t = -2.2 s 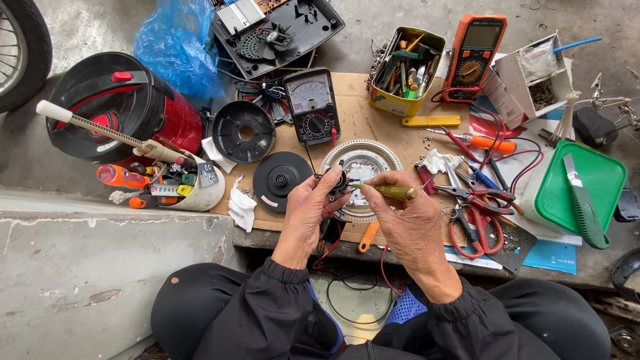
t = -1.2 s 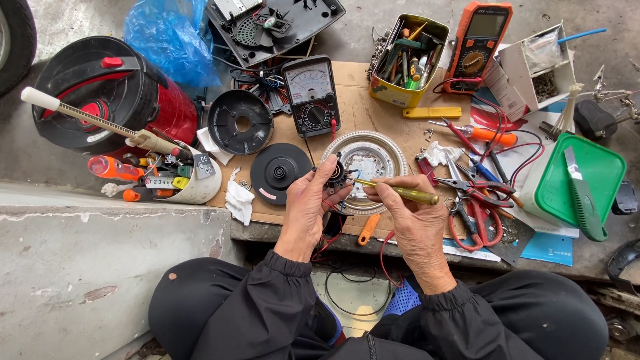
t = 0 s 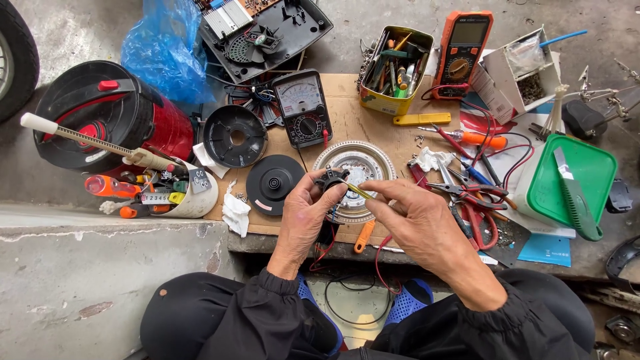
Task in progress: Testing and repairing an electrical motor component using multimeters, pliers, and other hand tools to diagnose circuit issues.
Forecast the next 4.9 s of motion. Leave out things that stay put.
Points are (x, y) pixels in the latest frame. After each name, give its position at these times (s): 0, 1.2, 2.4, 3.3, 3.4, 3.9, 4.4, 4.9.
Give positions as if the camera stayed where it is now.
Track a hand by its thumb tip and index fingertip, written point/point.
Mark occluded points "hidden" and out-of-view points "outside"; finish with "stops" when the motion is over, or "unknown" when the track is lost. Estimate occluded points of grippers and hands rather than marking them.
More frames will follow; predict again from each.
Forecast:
black round kettle connector with wires: (331, 181) (345, 194) (347, 196) (333, 190) (330, 189) (326, 185) stops
yellow-handled screwdriver: (362, 193) (368, 192) (371, 190) (376, 196) (370, 204) (354, 204) (352, 202) (351, 195)
left hand: (345, 186)/(336, 169) (361, 194)/(351, 174) (364, 195)/(355, 176) (336, 176)/(336, 174) (331, 173)/(331, 173) (326, 171)/(327, 170) stops
right hand: (368, 201)/(357, 179) (378, 197)/(364, 189) (381, 189)/(363, 189) (385, 207)/(372, 191) (376, 211)/(362, 193) (364, 215)/(346, 195) (360, 209)/(340, 194) (363, 201)/(345, 194)

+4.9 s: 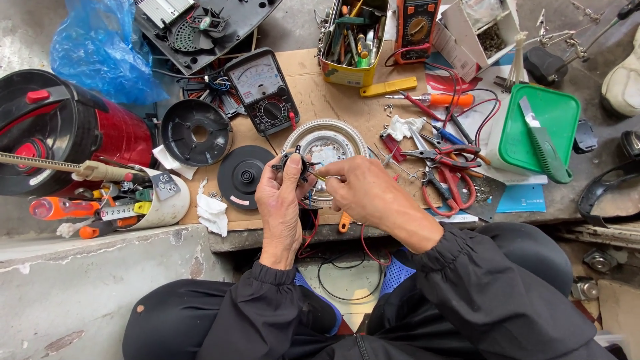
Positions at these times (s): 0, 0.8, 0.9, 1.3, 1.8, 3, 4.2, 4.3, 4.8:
black round kettle connector with wires: (296, 168) (297, 164) (306, 157) (316, 165) (321, 183) (328, 176) (320, 181) (319, 180) (323, 176)
yellow-handled screwdriver: (320, 178) (338, 183) (357, 149) (328, 144) (347, 166) (347, 151) (340, 158) (338, 157) (332, 161)
left hand: (296, 157)/(293, 154) (307, 152)/(300, 146) (320, 156)/(309, 141) (322, 185)/(313, 124) (311, 220)/(315, 206) (320, 210)/(298, 186) (318, 186)/(311, 172) (316, 186)/(310, 171) (323, 182)/(311, 176)
right hand: (333, 182)/(315, 177) (349, 188)/(333, 190) (360, 163)/(356, 151) (310, 172)/(310, 149) (326, 171)/(335, 177) (335, 168)/(336, 160) (330, 176)/(333, 166) (331, 173)/(332, 165) (324, 173)/(326, 168)

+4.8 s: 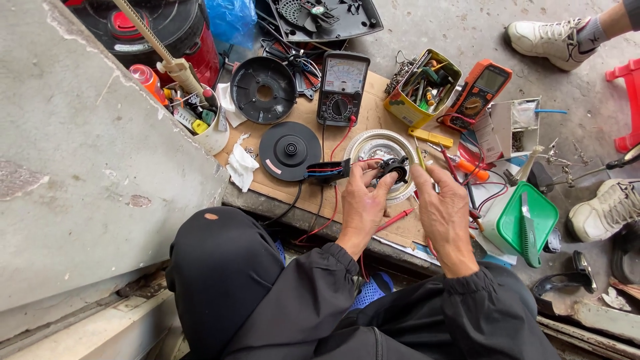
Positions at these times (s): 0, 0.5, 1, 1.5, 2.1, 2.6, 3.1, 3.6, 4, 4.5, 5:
black round kettle connector with wires: (393, 170) (393, 165) (393, 169) (392, 170) (392, 168) (392, 170) (393, 175) (404, 165) stops
yellow-handled screwdriver: (421, 159) (397, 186) (398, 184) (392, 181) (397, 186) (401, 190) (415, 164) (424, 177) (425, 171) stops
upturned steel kettle with black handle: (381, 165) (381, 165) (381, 165) (381, 165) (381, 165) (381, 165) (385, 163) (394, 161) (404, 159) stops
left hand: (394, 174)/(378, 167) (399, 172)/(384, 170) (397, 180)/(384, 173) (394, 181)/(385, 173) (391, 189)/(384, 175) (399, 177)/(384, 172) (398, 184)/(382, 163) (401, 162)/(397, 154) (411, 172)/(406, 156) (402, 171)/(401, 156) (403, 169)/(402, 156)
right hand: (412, 165)/(409, 163) (405, 199)/(393, 184) (409, 192)/(400, 177) (397, 189)/(389, 180) (388, 187)/(379, 182) (401, 198)/(389, 189) (405, 166)/(408, 166) (400, 176)/(419, 160) (407, 177)/(427, 150) stops

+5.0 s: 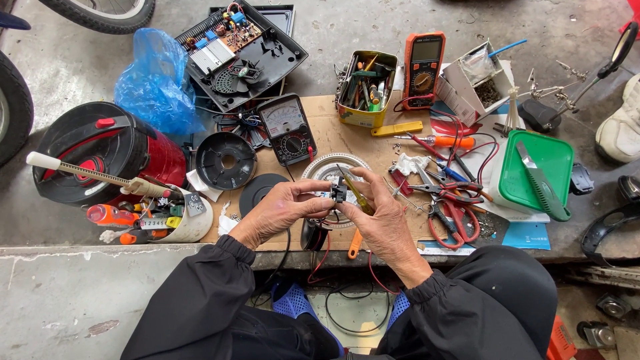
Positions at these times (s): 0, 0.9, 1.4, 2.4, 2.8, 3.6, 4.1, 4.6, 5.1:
black round kettle connector with wires: (340, 192) (339, 194) (339, 194) (338, 195) (339, 194) (338, 194) (338, 193) (317, 199) (304, 207)
yellow-handled screwdriver: (357, 192) (356, 188) (354, 187) (356, 188) (356, 188) (357, 188) (357, 188) (331, 189) (342, 221)
left hand: (331, 202)/(336, 185) (336, 191)/(337, 187) (335, 195)/(336, 189) (336, 195)/(337, 189) (334, 197)/(335, 189) (334, 197)/(336, 189) (333, 191)/(335, 187) (320, 216)/(316, 188) (303, 200)/(306, 204)
right hand: (338, 207)/(351, 171) (341, 202)/(351, 171) (342, 202)/(351, 172) (341, 203)/(351, 174) (340, 204)/(351, 174) (341, 203)/(351, 175) (338, 199)/(350, 172) (318, 199)/(319, 183) (349, 240)/(344, 226)

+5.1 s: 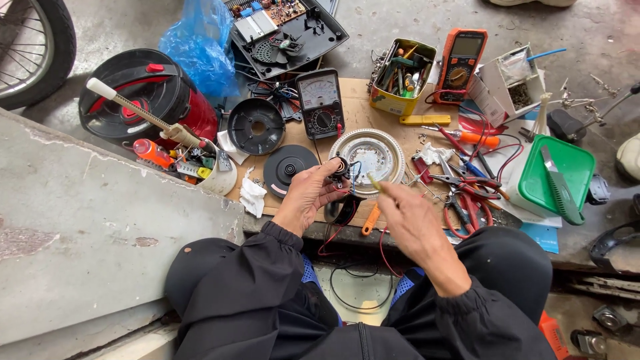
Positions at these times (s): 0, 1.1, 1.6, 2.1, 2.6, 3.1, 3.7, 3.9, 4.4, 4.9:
yellow-handled screwdriver: (375, 182) (360, 191) (346, 184) (355, 183) (364, 182) (373, 181) (373, 176) (369, 177) (365, 175) (362, 173)
left hand: (340, 159)/(339, 168) (342, 161)/(336, 167) (341, 160)/(336, 167) (340, 160)/(337, 167) (341, 160)/(338, 167) (340, 158)/(338, 157) (336, 156)/(340, 152) stops
right hand: (382, 198)/(374, 189) (364, 196)/(348, 186) (357, 206)/(343, 192) (352, 215)/(342, 190) (354, 217)/(344, 191) (382, 192)/(370, 176) (386, 187)/(368, 173) (381, 185)/(363, 174) (377, 180)/(359, 173) (376, 180)/(363, 175)

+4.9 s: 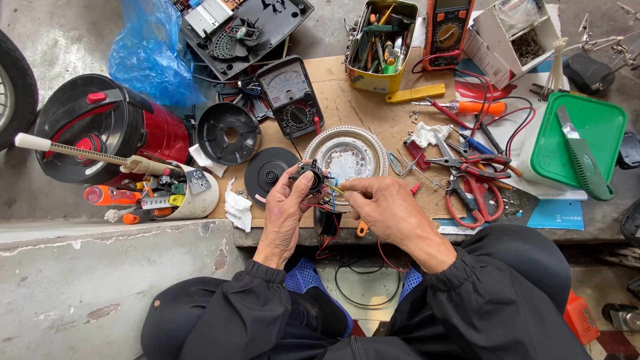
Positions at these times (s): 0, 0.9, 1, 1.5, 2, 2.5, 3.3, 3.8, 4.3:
black round kettle connector with wires: (310, 178) (326, 181) (325, 187) (335, 189) (337, 186) (337, 185) (329, 182) (326, 169) (312, 158)
yellow-handled screwdriver: (335, 189) (344, 177) (342, 167) (365, 196) (362, 188) (362, 186) (346, 171) (418, 164) hidden
left hand: (309, 175)/(313, 161) (336, 189)/(320, 161) (334, 209)/(320, 163) (329, 210)/(332, 174) (336, 208)/(329, 166) (336, 207)/(326, 165) (326, 194)/(330, 163) (318, 171)/(321, 154) (300, 161)/(302, 147)
right hand: (351, 196)/(336, 190) (322, 181)/(338, 169) (332, 179)/(335, 170) (352, 191)/(347, 179) (345, 188)/(352, 176) (346, 187)/(355, 174) (326, 182)/(342, 176) (422, 181)/(414, 170) (398, 147)/(387, 140)

